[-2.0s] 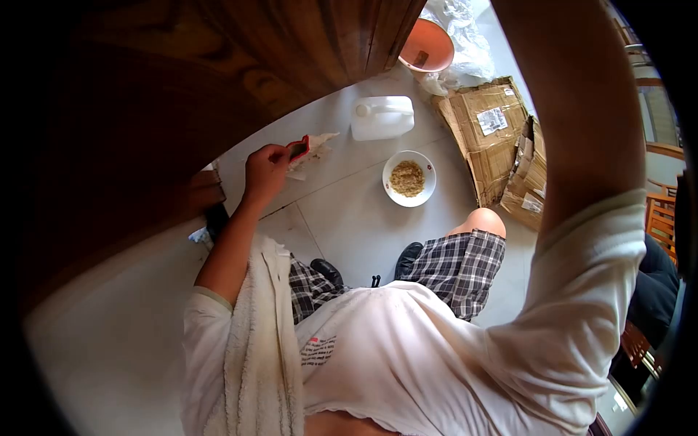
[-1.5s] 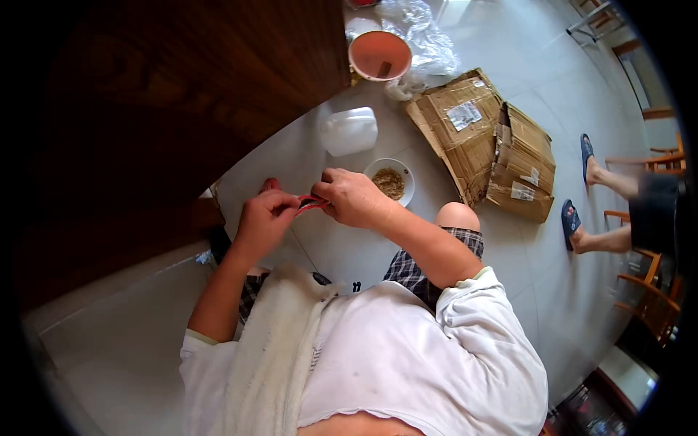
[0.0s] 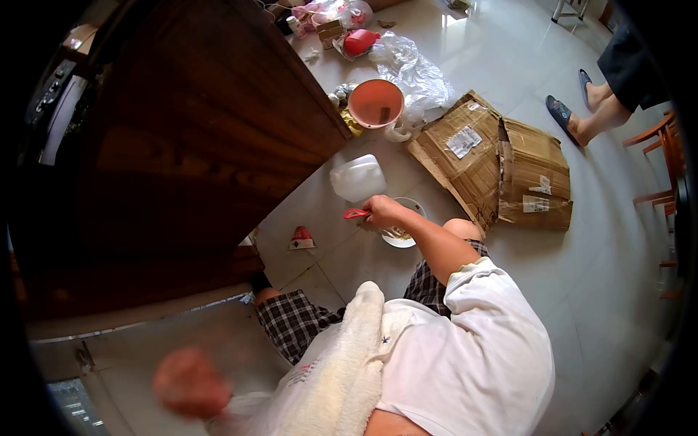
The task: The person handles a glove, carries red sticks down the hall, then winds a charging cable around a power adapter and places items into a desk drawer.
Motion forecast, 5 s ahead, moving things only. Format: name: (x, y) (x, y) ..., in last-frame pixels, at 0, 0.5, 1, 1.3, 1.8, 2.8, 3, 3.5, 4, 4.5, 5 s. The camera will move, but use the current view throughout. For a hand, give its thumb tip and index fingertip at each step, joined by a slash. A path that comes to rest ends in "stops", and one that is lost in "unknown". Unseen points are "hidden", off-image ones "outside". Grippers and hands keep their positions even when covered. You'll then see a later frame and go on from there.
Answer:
white work glove with red cuff: (364, 219) (367, 222) (369, 225) (352, 211) (345, 233) (341, 217) (323, 235) (310, 236) (311, 233) (341, 223) (329, 238)

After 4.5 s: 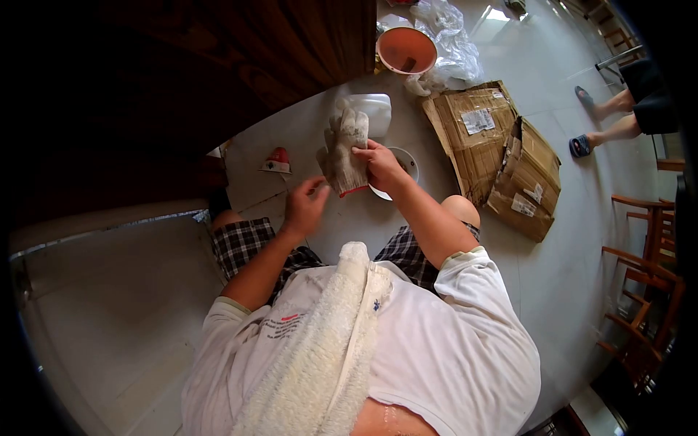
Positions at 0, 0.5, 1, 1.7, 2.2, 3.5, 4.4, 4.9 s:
white work glove with red cuff: (345, 153) (325, 166) (273, 192) (284, 184) (288, 180) (289, 169) (291, 184) (278, 178)
left hand: (329, 190)/(325, 180) (295, 152)/(303, 151) (256, 176)/(260, 182) (277, 182)/(282, 165) (273, 166)/(280, 159) (280, 159)/(290, 156) (275, 170)/(285, 167) (257, 171)/(269, 166)
right hand: (354, 150)/(348, 143) (350, 164)/(348, 162) (323, 187)/(329, 177) (291, 165)/(289, 159) (311, 156)/(315, 149) (289, 189)/(295, 158) (298, 170)/(300, 168) (300, 167)/(302, 149)

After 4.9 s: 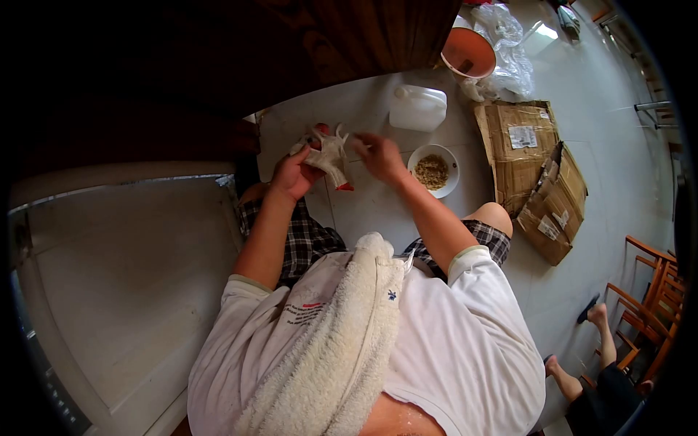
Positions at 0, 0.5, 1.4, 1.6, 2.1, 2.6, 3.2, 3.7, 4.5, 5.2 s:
white work glove with red cuff: (328, 157) (357, 144) (328, 163) (322, 166) (333, 167) (368, 156) (372, 169) (386, 145) (378, 154) (375, 177)
left hand: (307, 146)/(320, 142) (318, 149)/(327, 155) (305, 149)/(312, 143) (312, 159)/(317, 150) (323, 166)/(331, 155) (339, 136)/(336, 126) (294, 121)/(296, 122) (300, 157)/(299, 151) (363, 138)/(350, 107) (280, 75)/(306, 80)
right hand: (355, 150)/(358, 132) (373, 147)/(364, 136) (372, 196)/(379, 187) (372, 144)/(381, 132) (407, 143)/(415, 136) (385, 159)/(375, 145) (386, 178)/(377, 164) (399, 169)/(385, 149) (392, 168)/(379, 151) (394, 183)/(390, 171)

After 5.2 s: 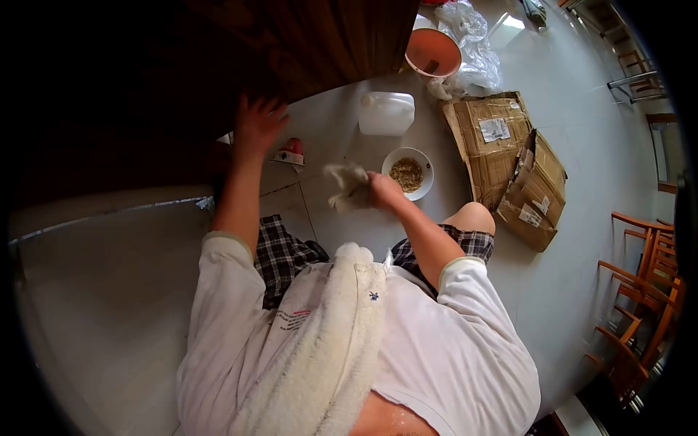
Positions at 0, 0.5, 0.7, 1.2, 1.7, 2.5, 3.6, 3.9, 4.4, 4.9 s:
white work glove with red cuff: (349, 186) (346, 156) (339, 161) (333, 168) hidden hidden hidden hidden hidden hidden
left hand: (247, 96)/(273, 98) (319, 144)/(334, 142) (319, 147)/(319, 138) (316, 169)/(316, 164) unknown
right hand: (368, 191)/(363, 179) (362, 175)/(353, 157) (361, 165)/(350, 155) (344, 168)/(339, 158) (466, 316)/(461, 303) (571, 372)/(576, 370) (546, 404)/(537, 397) (583, 390)/(577, 385) (580, 413)/(572, 406) (566, 431)/(561, 429)

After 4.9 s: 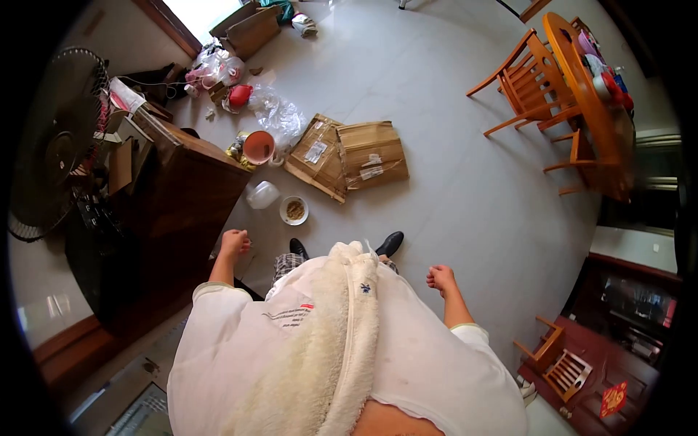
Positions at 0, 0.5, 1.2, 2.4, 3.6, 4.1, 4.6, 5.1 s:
left hand: (247, 233)/(248, 236) (347, 221)/(345, 226) (411, 126)/(410, 131) (400, 72)/(402, 74) (318, 28)/(321, 32) (241, 31)/(243, 32) (292, 15)/(295, 16) (293, 25)/(295, 25)
right hand: (431, 268)/(429, 269) (508, 233)/(506, 236) (524, 155)/(522, 159) (475, 36)/(475, 38) outside outside outside (171, 33)/(173, 35)

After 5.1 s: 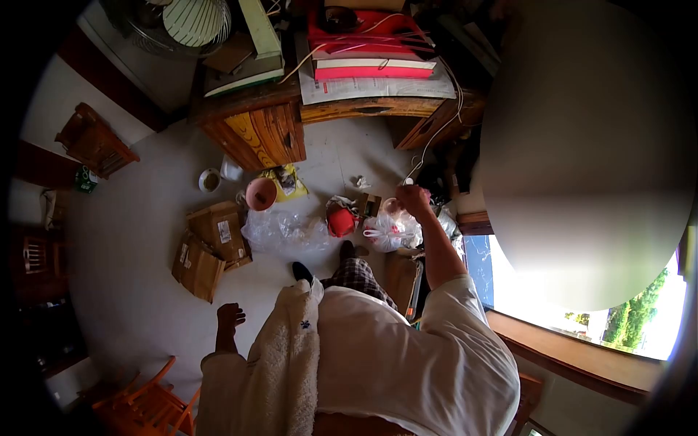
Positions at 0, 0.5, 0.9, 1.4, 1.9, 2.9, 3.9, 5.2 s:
bundle of red sticks: (371, 44) (376, 45) (368, 44) (277, 154) (259, 235) (205, 404) (101, 387) (74, 292)
left hand: (237, 306)/(238, 308) (277, 333)/(278, 334) (294, 329)/(295, 329) (298, 185)/(291, 179) (173, 238)/(183, 234) (191, 423)/(193, 414) (92, 401)/(91, 395) (104, 386)/(106, 386)
right hand: (398, 192)/(398, 195) (390, 44)/(386, 33) (384, 37)/(382, 35) (325, 153)/(319, 148) (297, 227)/(295, 217) (214, 416)/(222, 414) (103, 387)/(108, 389) (71, 300)/(71, 300)

